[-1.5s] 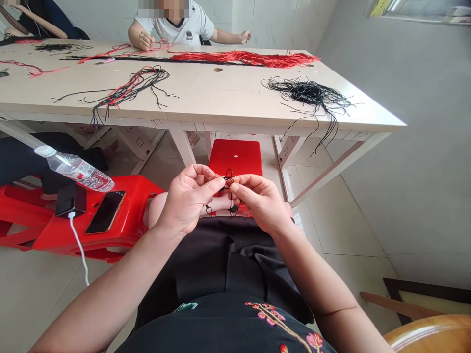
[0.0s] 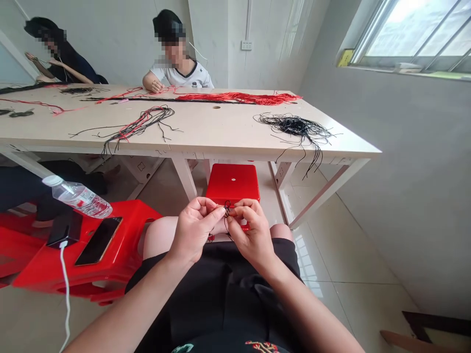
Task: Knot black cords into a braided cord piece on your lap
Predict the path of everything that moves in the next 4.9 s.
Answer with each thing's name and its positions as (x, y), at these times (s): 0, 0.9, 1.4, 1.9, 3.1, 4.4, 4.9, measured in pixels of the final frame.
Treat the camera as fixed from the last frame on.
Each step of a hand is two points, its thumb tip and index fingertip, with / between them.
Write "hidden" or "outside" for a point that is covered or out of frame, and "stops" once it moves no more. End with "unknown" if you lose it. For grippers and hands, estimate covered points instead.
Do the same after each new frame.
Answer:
knotted black cord piece: (227, 212) (209, 208) (221, 215) (224, 220) (226, 216) (204, 245) (203, 253)
left hand: (227, 209)/(214, 210) (205, 199)/(194, 202) (216, 205)/(204, 207) (228, 215)/(215, 213) (230, 219)/(226, 211) (208, 250)/(202, 238) (202, 261)/(203, 246)
right hand: (232, 217)/(230, 220) (261, 284)/(252, 272) (234, 261)/(232, 241) (232, 225)/(220, 221) (226, 214)/(226, 218) (209, 241)/(204, 250) (209, 252)/(203, 260)

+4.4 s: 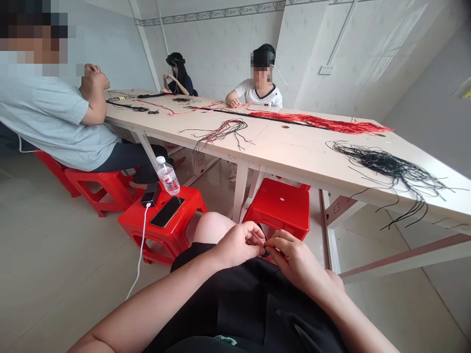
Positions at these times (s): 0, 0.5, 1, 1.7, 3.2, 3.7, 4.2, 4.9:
knotted black cord piece: (264, 248) (257, 254) (258, 255) (258, 256) (285, 238) (284, 240) (285, 238) (305, 236)
left hand: (268, 254)/(263, 240) (255, 262)/(258, 248) (267, 245)/(264, 242) (253, 257)/(252, 250) (284, 240)/(276, 231) (286, 234)/(279, 227) (287, 235)/(281, 228) (305, 236)/(295, 225)
right hand: (270, 246)/(262, 252) (264, 256)/(258, 261) (234, 228)/(235, 223) (270, 263)/(267, 266) (271, 278)/(265, 271) (293, 263)/(286, 261) (313, 249)/(312, 239) (312, 244)/(308, 227)

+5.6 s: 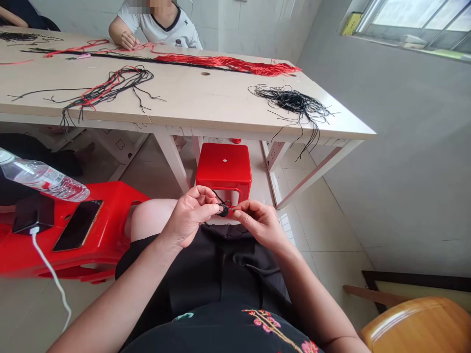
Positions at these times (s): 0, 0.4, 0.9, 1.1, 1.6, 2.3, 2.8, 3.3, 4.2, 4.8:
knotted black cord piece: (227, 208) (229, 209) (231, 214) (234, 220) (234, 216) (232, 220) (232, 220) (231, 216) (228, 208) (229, 207)
left hand: (220, 207)/(212, 199) (222, 209)/(214, 201) (226, 217)/(220, 206) (230, 229)/(227, 215) (228, 226)/(222, 213) (229, 221)/(223, 210) (233, 227)/(229, 207) (229, 217)/(225, 214) (227, 206)/(221, 207) (232, 207)/(227, 205)
right hand: (234, 212)/(234, 215) (239, 206)/(237, 210) (242, 195)/(243, 201) (244, 190)/(244, 196) (255, 188)/(251, 191) (238, 209)/(236, 218) (234, 199)/(233, 207) (234, 199)/(232, 201) (230, 214)/(229, 213) (230, 210)/(234, 220)

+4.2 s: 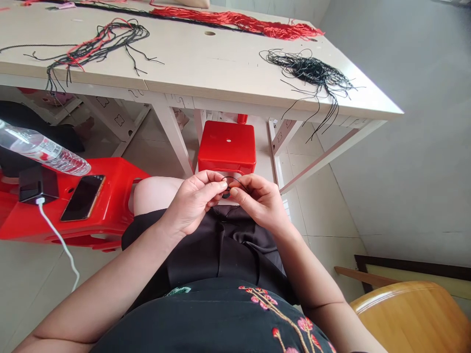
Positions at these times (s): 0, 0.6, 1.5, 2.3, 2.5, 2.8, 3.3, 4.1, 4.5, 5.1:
knotted black cord piece: (230, 184) (231, 184) (233, 184) (233, 196) (232, 191) (225, 192) (233, 188) (236, 195) (233, 193) (241, 197)
left hand: (228, 183)/(222, 183) (233, 184)/(229, 182) (234, 187)/(233, 190) (231, 199)/(234, 197) (231, 190)/(231, 193) (227, 185)/(227, 182) (236, 186)/(236, 187) (238, 190)/(238, 197) (237, 189)/(237, 199) (243, 204)/(235, 199)
right hand: (231, 191)/(231, 191) (232, 188)/(235, 198) (241, 179)/(236, 193) (250, 173)/(243, 186) (249, 175)/(242, 183) (241, 189)/(237, 187) (240, 188)/(235, 196) (240, 199)/(233, 174) (235, 193)/(223, 177) (240, 184)/(238, 185)

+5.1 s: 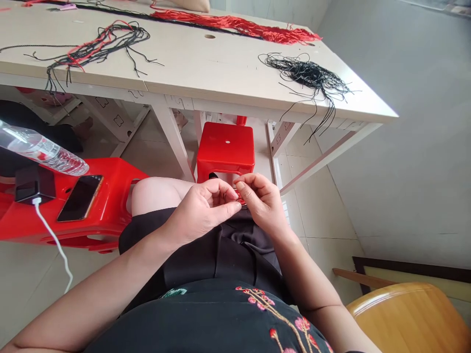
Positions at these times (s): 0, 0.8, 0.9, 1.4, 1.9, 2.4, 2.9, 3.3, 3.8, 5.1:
knotted black cord piece: (239, 197) (234, 197) (230, 197) (219, 198) (224, 195) (231, 194) (233, 191) (232, 190) (228, 188) (226, 189)
left hand: (241, 204)/(233, 199) (224, 202)/(220, 198) (223, 199)/(219, 194) (217, 201)/(216, 196) (224, 204)/(223, 189) (228, 202)/(225, 188) (228, 197)/(227, 186) (233, 194)/(226, 189) (229, 189)/(229, 183) (228, 185)/(224, 182)
right hand: (238, 184)/(236, 186) (246, 180)/(240, 175) (242, 186)/(236, 168) (222, 197)/(216, 200) (231, 191)/(225, 198) (239, 183)/(236, 187) (239, 181)/(236, 187) (234, 182)/(232, 191) (230, 185)/(228, 193) (228, 195)/(230, 182)

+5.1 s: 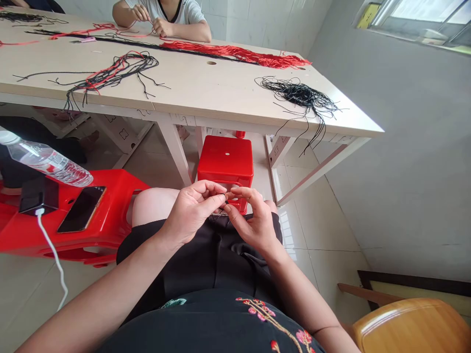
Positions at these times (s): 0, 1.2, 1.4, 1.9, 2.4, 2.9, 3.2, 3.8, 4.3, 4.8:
left hand: (228, 196)/(225, 193) (228, 203)/(229, 199) (230, 203)/(230, 197) (231, 212)/(230, 211) (231, 203)/(230, 193) (227, 207)/(224, 198) (230, 207)/(229, 198) (228, 204)/(226, 195) stops
right hand: (228, 205)/(231, 193) (236, 205)/(232, 210) (238, 202)/(231, 196) (237, 196)/(234, 201) (232, 209)/(233, 205) (237, 203)/(235, 207) (234, 205)/(230, 208) (233, 207)/(231, 210) (234, 207)/(230, 213) (238, 204)/(234, 208)

